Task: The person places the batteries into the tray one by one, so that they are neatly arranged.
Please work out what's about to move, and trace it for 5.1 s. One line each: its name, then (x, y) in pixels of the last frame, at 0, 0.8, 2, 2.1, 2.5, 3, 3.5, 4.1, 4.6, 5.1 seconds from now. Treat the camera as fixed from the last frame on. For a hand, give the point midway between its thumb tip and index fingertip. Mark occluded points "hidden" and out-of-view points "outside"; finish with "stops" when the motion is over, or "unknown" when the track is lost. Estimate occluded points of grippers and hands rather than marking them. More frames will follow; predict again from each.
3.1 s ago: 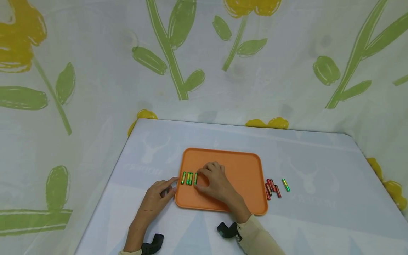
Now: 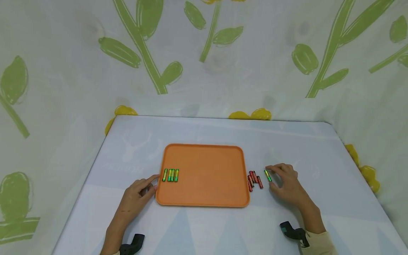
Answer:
green and yellow battery: (268, 176) (269, 176) (252, 177) (249, 177) (234, 179) (220, 178) (206, 176) (193, 176) (186, 176) (182, 175)
right hand: (268, 177) (267, 177) (251, 181) (248, 181) (233, 182) (218, 181) (204, 179) (191, 179) (183, 178) (180, 177)

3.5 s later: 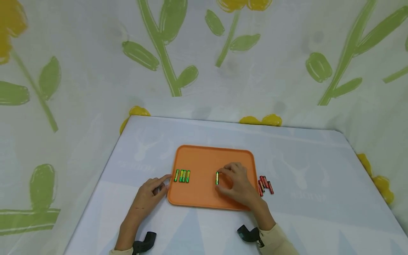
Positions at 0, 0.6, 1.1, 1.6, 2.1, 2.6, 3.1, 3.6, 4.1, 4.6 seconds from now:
green and yellow battery: (217, 178) (205, 177) (198, 176) (194, 176) stops
right hand: (216, 180) (203, 180) (196, 178) (192, 178) (191, 178) (196, 177) (214, 181) (233, 184) (249, 185) (256, 186)

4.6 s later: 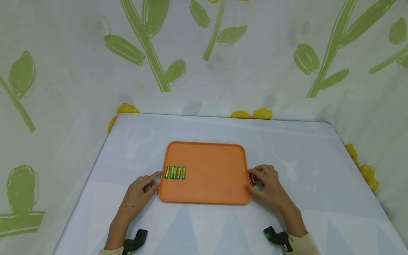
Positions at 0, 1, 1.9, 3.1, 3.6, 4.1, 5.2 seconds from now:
red battery: hidden (251, 186) (240, 179) (207, 176) (197, 175) (190, 173) (188, 172)
right hand: (246, 180) (251, 185) (240, 182) (205, 179) (195, 176) (188, 176) (190, 175)

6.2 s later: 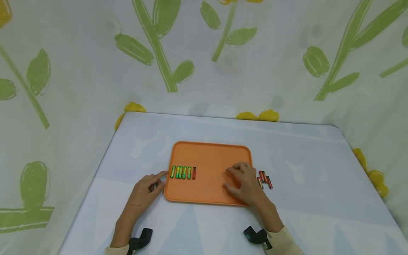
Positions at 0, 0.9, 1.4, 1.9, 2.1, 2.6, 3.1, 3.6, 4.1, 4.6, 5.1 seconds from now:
red battery: (260, 183) (260, 183) (260, 183) (261, 183) (261, 184) (252, 182) (233, 181) (220, 178) (210, 177) (203, 176) (200, 174)
right hand: (224, 179) (250, 179) (257, 182) (261, 183) (260, 184) (251, 185) (232, 184) (219, 181) (209, 179) (202, 178) (198, 177)

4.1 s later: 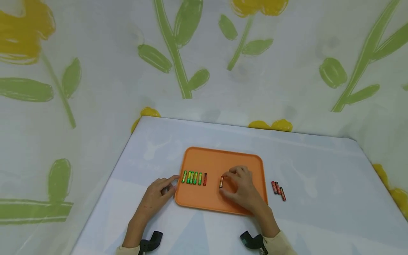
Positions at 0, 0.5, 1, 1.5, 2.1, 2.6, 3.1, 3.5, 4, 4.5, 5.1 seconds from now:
red battery: (221, 183) (214, 181) (211, 180) stops
right hand: (220, 185) (213, 183) (210, 182) (209, 182) (210, 182) (225, 185) (245, 191) (261, 191) (270, 189) (276, 187) (275, 188)

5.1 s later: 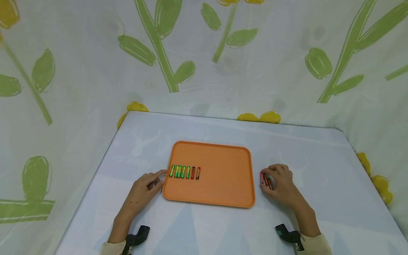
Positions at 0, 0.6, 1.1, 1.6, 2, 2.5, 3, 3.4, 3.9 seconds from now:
red battery: (261, 178) (252, 179) (241, 180) (230, 179) (223, 179) (216, 177) (210, 175) (207, 174) (204, 173)
right hand: (262, 180) (251, 181) (240, 182) (229, 181) (222, 181) (214, 179) (208, 177) (205, 176) (202, 176)

